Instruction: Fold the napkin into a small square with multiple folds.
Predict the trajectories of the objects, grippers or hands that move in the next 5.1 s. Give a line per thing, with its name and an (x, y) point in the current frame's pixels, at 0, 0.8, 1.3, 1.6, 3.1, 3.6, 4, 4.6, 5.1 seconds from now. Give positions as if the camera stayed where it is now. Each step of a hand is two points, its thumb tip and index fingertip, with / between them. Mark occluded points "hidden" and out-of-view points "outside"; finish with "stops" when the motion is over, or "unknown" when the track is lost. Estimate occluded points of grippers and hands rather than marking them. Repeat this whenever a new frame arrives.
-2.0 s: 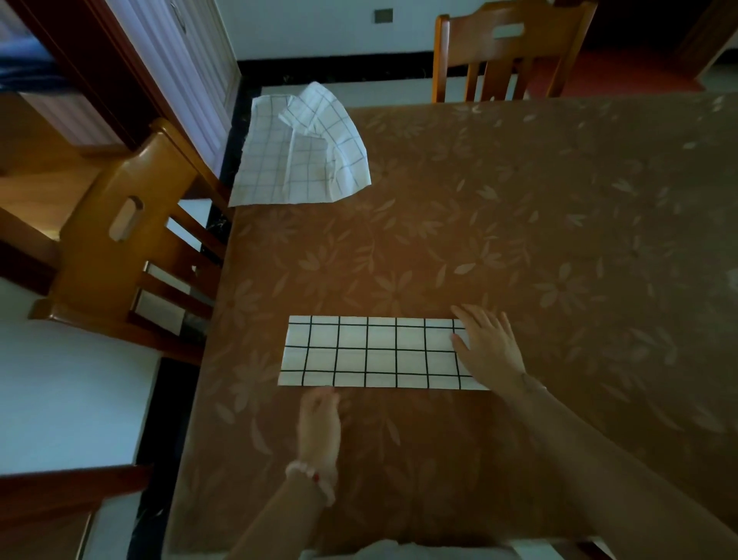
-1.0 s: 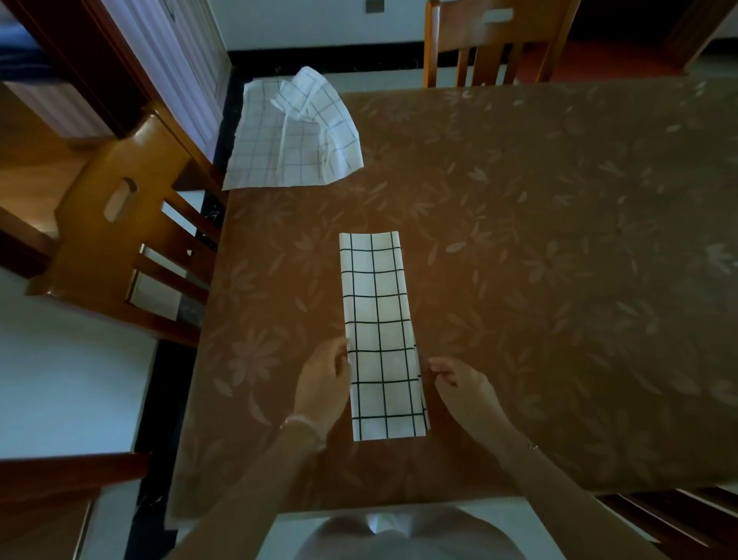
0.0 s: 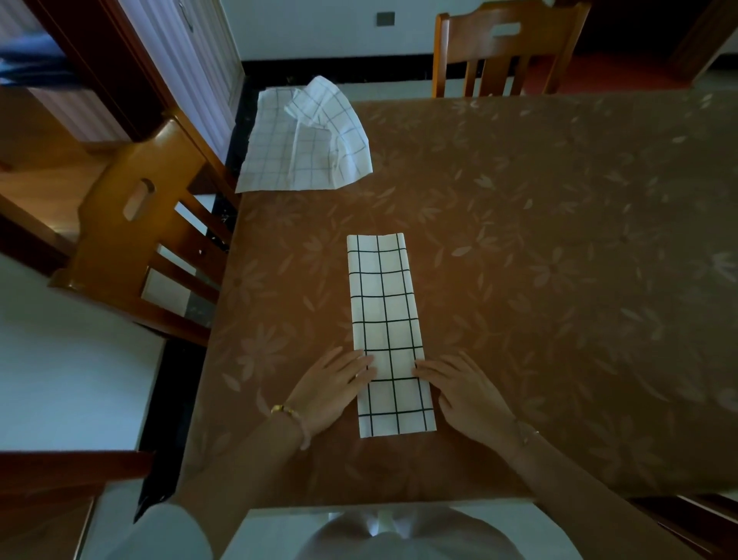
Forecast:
white napkin with black grid: (385, 328) (379, 326) (375, 341) (379, 349) (400, 317) stops
left hand: (331, 403)/(365, 375) (353, 367)/(376, 339) (344, 375)/(367, 351) (354, 396)/(369, 365) (371, 318)/(380, 288) (360, 292)/(369, 272) (374, 284)/(382, 279) (370, 300)/(375, 288) (350, 294)/(363, 284)
right hand: (439, 389)/(412, 364) (448, 389)/(421, 355) (424, 383)/(407, 359) (424, 374)/(409, 365) (429, 324)/(423, 324) (430, 310)/(427, 315) (431, 311)/(429, 315) (426, 304)/(421, 282) (422, 296)/(406, 280)

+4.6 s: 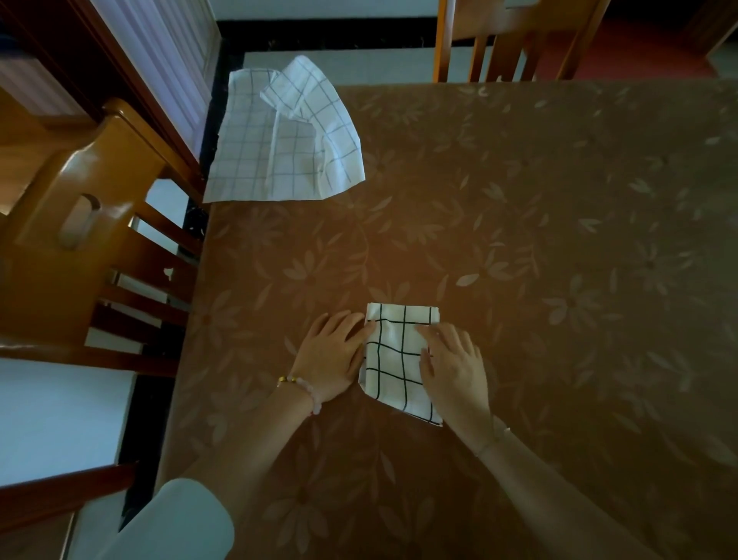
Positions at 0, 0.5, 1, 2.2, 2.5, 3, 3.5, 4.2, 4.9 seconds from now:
white napkin with black grid: (400, 361) (400, 363) (398, 363) (398, 365) (396, 365) (399, 364) (399, 364) (400, 367) (393, 404)
left hand: (362, 347)/(368, 327) (338, 342)/(354, 328) (343, 424)/(347, 420) (393, 354)/(387, 317) (390, 357)/(374, 319) (391, 357)/(377, 313) (400, 394)/(384, 367) (366, 424)/(382, 371) (355, 468)/(363, 447)
right hand: (427, 353)/(422, 327) (423, 338)/(404, 319) (429, 328)/(400, 312) (411, 343)/(410, 313) (406, 351)/(413, 315) (442, 380)/(443, 349) (423, 436)/(420, 401) (423, 450)/(411, 407) (430, 462)/(413, 448)

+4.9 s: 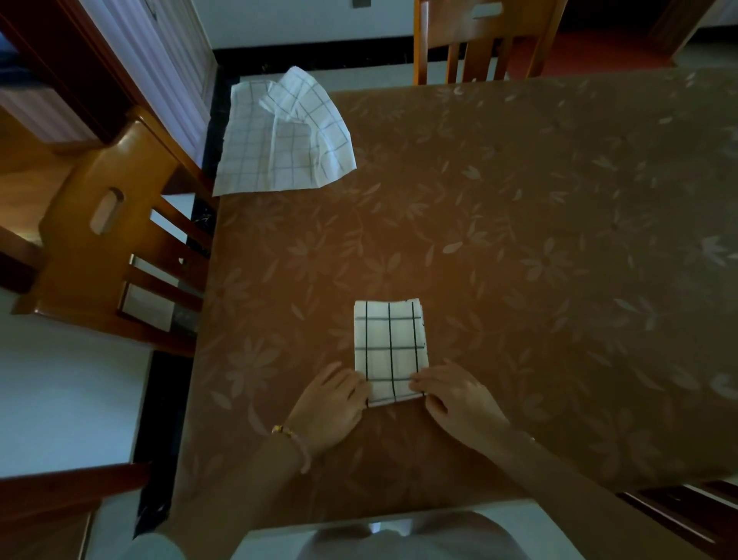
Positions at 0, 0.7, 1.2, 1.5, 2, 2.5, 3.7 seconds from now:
white napkin with black grid: (391, 351) (391, 380) (390, 408) (390, 403) (392, 374) (388, 367) (385, 388)
left hand: (360, 407)/(366, 390) (364, 403)/(364, 397) (351, 440)/(362, 411) unknown
right hand: (426, 398)/(410, 387) (422, 388)/(421, 375) (441, 448)/(417, 411) (449, 447)/(418, 413) (422, 385)/(425, 388) (417, 373)/(421, 360) (415, 384)/(418, 384)

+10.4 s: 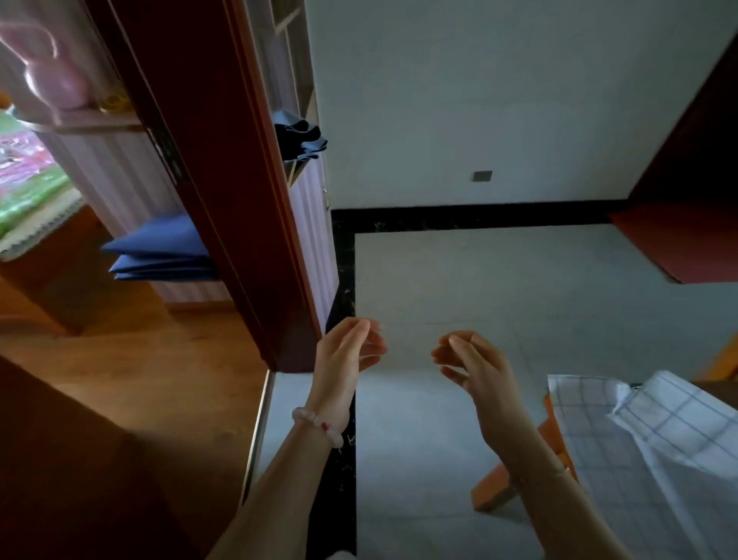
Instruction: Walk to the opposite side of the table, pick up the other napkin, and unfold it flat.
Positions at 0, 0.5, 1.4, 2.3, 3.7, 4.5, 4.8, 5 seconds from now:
white napkin with faint grid: (654, 468) (654, 468) (654, 468) (677, 484) (698, 485) (686, 487) (672, 500) (670, 506)
left hand: (368, 323)/(384, 332) (479, 234)/(487, 241) (686, 281)/(687, 284) outside outside outside outside outside
right hand: (451, 341)/(438, 346) (535, 274)/(521, 268) (719, 329)/(706, 321) outside outside outside outside outside

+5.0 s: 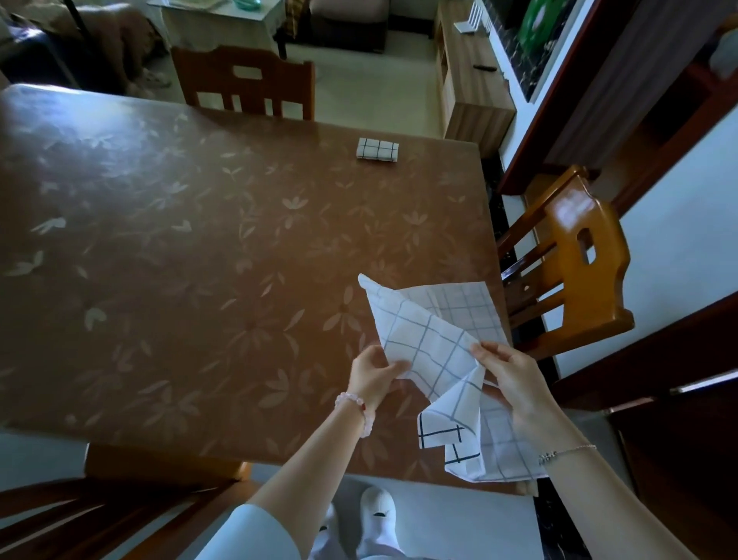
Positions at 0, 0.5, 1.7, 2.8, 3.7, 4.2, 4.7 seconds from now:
white napkin with faint grid: (450, 367) (393, 385) (364, 368) (376, 365) (380, 364) (368, 351) (367, 351)
left hand: (408, 363)/(400, 354) (277, 354)/(264, 339) (333, 385)/(331, 347) (314, 364)/(317, 368) (333, 381)/(330, 378) (254, 252)/(238, 238) (357, 385)/(333, 343)
right hand: (469, 346)/(467, 348) (407, 382)/(407, 359) (368, 366)/(373, 340) (392, 357)/(399, 337) (394, 359)/(402, 335) (394, 359)/(402, 332) (393, 359)/(395, 332)

